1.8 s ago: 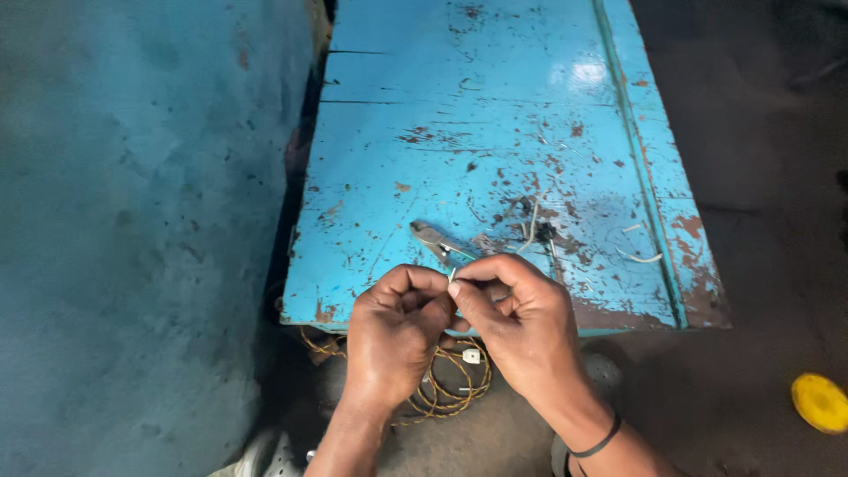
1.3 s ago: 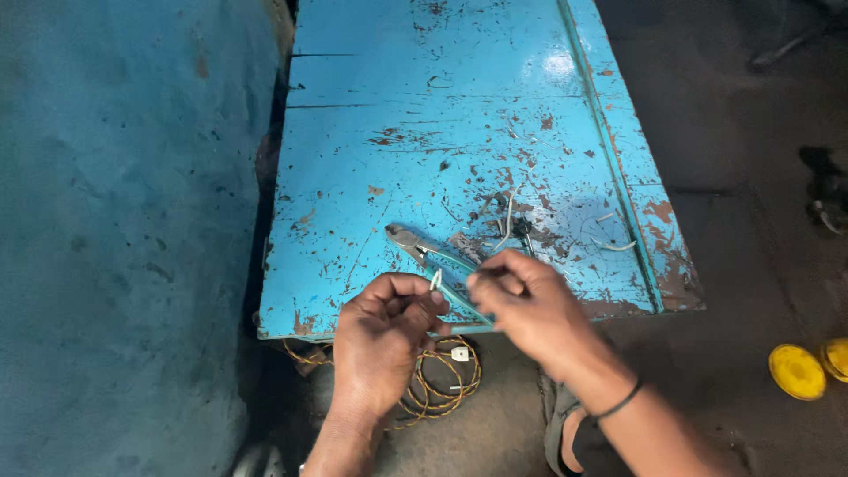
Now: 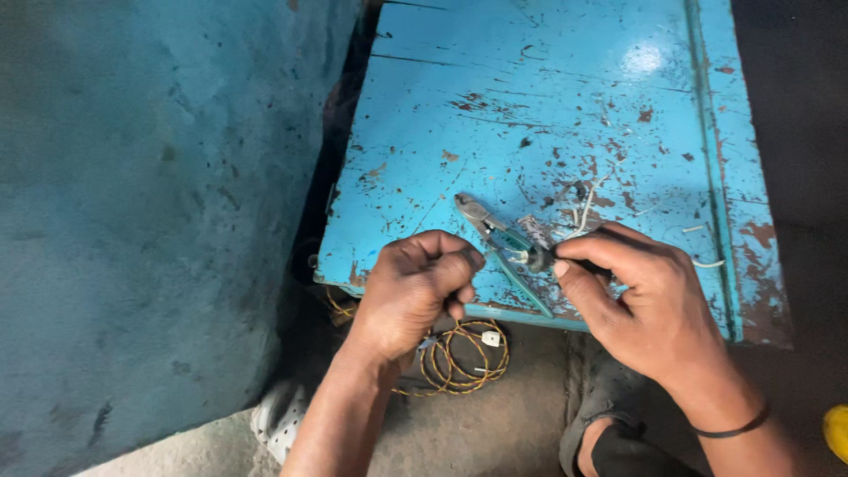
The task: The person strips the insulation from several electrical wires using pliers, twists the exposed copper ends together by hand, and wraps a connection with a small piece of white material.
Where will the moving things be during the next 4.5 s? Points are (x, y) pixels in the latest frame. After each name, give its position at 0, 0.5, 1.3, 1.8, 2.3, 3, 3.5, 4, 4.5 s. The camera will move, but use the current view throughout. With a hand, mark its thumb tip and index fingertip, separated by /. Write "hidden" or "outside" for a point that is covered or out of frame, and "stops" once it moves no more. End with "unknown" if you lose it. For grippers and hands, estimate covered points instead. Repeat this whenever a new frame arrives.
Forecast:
short white cable piece: (457, 281) (478, 267) (506, 267) (486, 255) (489, 258) (495, 266) (496, 268) (490, 275) (482, 280)
black connector with wire leads: (538, 258) (547, 263) (542, 229) (519, 246) (542, 257) (532, 265) (532, 264) (534, 266) (532, 271)
left hand: (475, 258)/(475, 268) (482, 258)/(483, 271) (498, 270)/(498, 270) (485, 258)/(483, 268) (482, 259)/(481, 265) (486, 270)/(484, 270) (488, 274)/(485, 273) (477, 281)/(486, 273) (464, 278)/(482, 275)
right hand: (566, 267)/(565, 253) (573, 265)/(576, 256) (525, 273)/(524, 272) (522, 277)/(524, 279) (554, 270)/(561, 254) (547, 272)/(558, 256) (540, 280)/(559, 257) (540, 284)/(558, 261) (537, 290)/(555, 268)

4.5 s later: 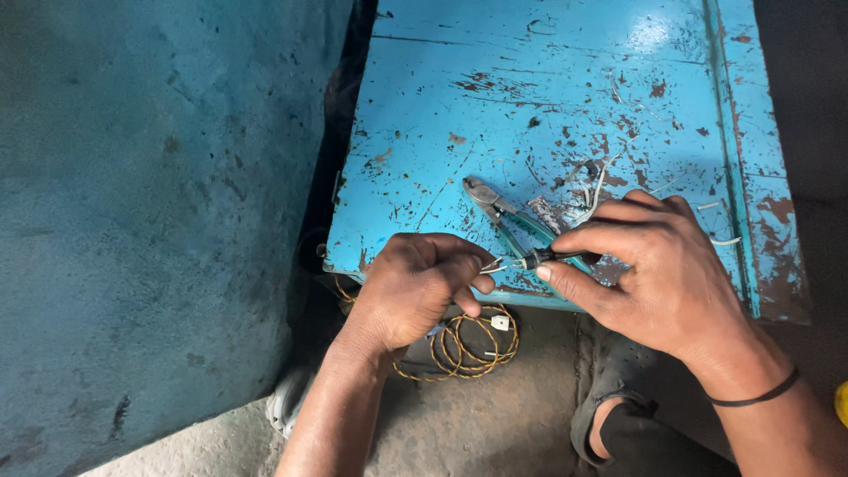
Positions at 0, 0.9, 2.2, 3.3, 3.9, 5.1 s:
short white cable piece: (488, 268) (495, 267) (503, 272) (500, 262) (504, 271) (465, 316)
left hand: (470, 266)/(488, 262) (486, 277)/(488, 271) (493, 273)/(496, 272) (496, 273)/(500, 263) (495, 279)/(492, 279) (500, 283)/(504, 290)

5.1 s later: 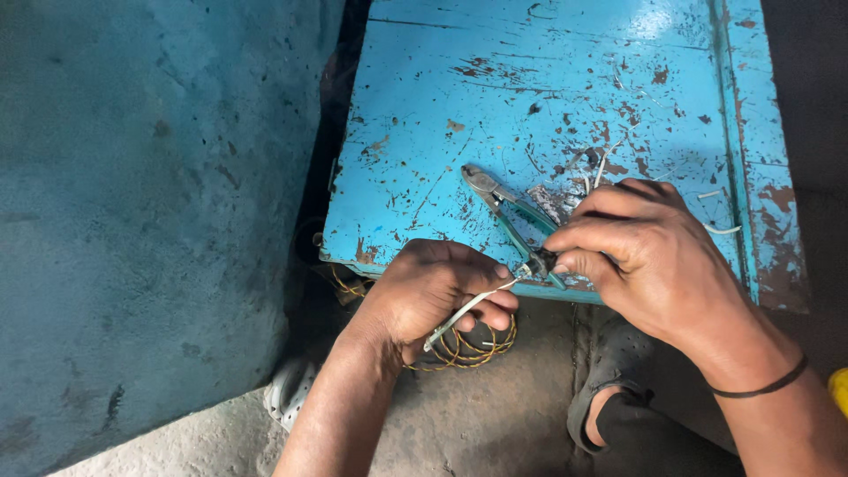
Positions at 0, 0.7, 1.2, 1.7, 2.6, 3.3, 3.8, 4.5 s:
short white cable piece: (466, 307) (465, 307) (463, 306) (462, 304) (459, 273) (465, 267) (461, 271) (453, 260)
black connector with wire leads: (541, 264) (538, 261) (533, 263) (532, 261) (549, 246) (552, 240) (556, 245) (560, 233)
left hand: (501, 274)/(505, 281) (494, 277)/(500, 277) (490, 278)/(496, 276) (495, 265)/(498, 273) (507, 264)/(510, 250) (508, 253)/(509, 236) (507, 256)/(510, 246) (445, 217)/(460, 214)
right hand: (562, 263)/(555, 247) (560, 263)/(558, 247) (561, 264)/(558, 247) (559, 263)/(558, 247) (577, 251)/(570, 225) (574, 249)/(576, 227) (576, 252)/(575, 228) (583, 239)/(584, 216)

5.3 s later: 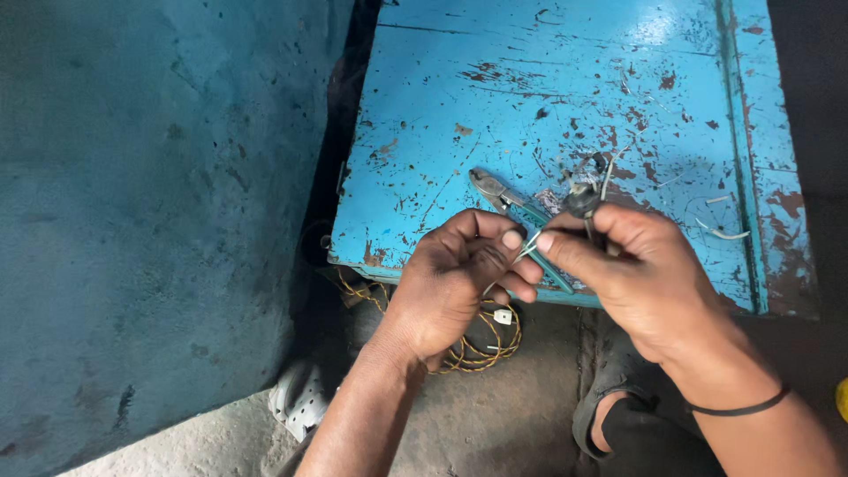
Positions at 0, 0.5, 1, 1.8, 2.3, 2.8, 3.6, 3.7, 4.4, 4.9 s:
short white cable piece: (504, 274) (518, 248) (530, 234) (526, 234) (535, 233) (531, 235) (525, 232) (524, 232) (516, 239) (510, 276)
black connector with wire leads: (583, 203) (609, 181) (586, 178) stops
left hand: (512, 240)/(517, 244) (513, 252)/(519, 252) (526, 243)/(523, 250) (516, 236)/(526, 243) (518, 233)/(505, 231) (519, 241)/(522, 232) (515, 239)/(515, 238) (515, 240)/(513, 237) (511, 252)/(511, 258) (506, 248)/(509, 256)
right hand: (551, 245)/(543, 232) (592, 219)/(589, 218) (572, 219)/(572, 206) (546, 233)/(543, 224) (545, 243)/(545, 239) (540, 241)/(544, 226) (537, 241)/(539, 227) (534, 237)/(539, 225) (527, 254)/(529, 231) (531, 254)/(522, 249)

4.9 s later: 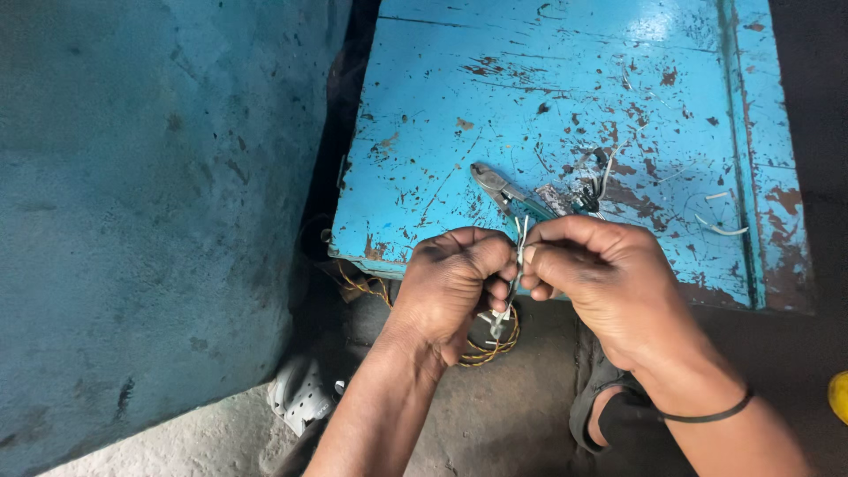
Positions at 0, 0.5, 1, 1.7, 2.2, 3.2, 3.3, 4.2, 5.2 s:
short white cable piece: (513, 276) (529, 246) (536, 243) (534, 237) (527, 237) (523, 256) (522, 253) (522, 233) (567, 231)
left hand: (510, 248)/(513, 256) (532, 256)/(528, 256) (529, 257)/(529, 258) (522, 244)/(534, 259) (537, 242)/(524, 244) (511, 230)/(523, 249) (509, 231)/(521, 247) (513, 231)/(521, 255) (557, 252)/(542, 238)
right hand: (535, 253)/(526, 248) (551, 236)/(543, 229) (554, 237)/(548, 235) (546, 243)/(544, 235) (553, 235)/(554, 228) (544, 228)/(540, 232) (544, 231)/(541, 230) (549, 234)/(537, 228) unknown

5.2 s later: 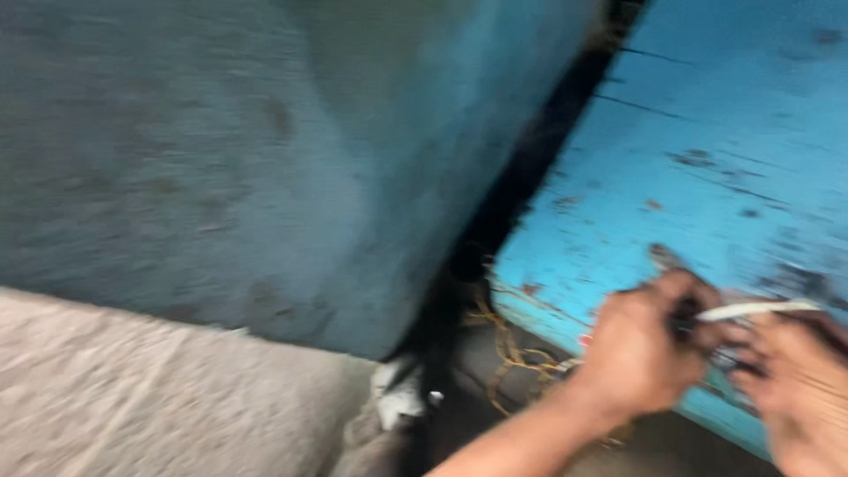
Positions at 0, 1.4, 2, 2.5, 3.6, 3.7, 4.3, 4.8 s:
short white cable piece: (735, 311) (691, 294) (668, 294) (645, 296) (639, 312) (640, 304) (646, 292) (656, 287)
left hand: (720, 328)/(704, 312) (683, 303)/(670, 302) (661, 297)/(662, 301) (640, 298)/(637, 300) (634, 300)/(633, 306) (634, 297)/(631, 303) (637, 296)/(635, 300) (649, 297)/(648, 294)

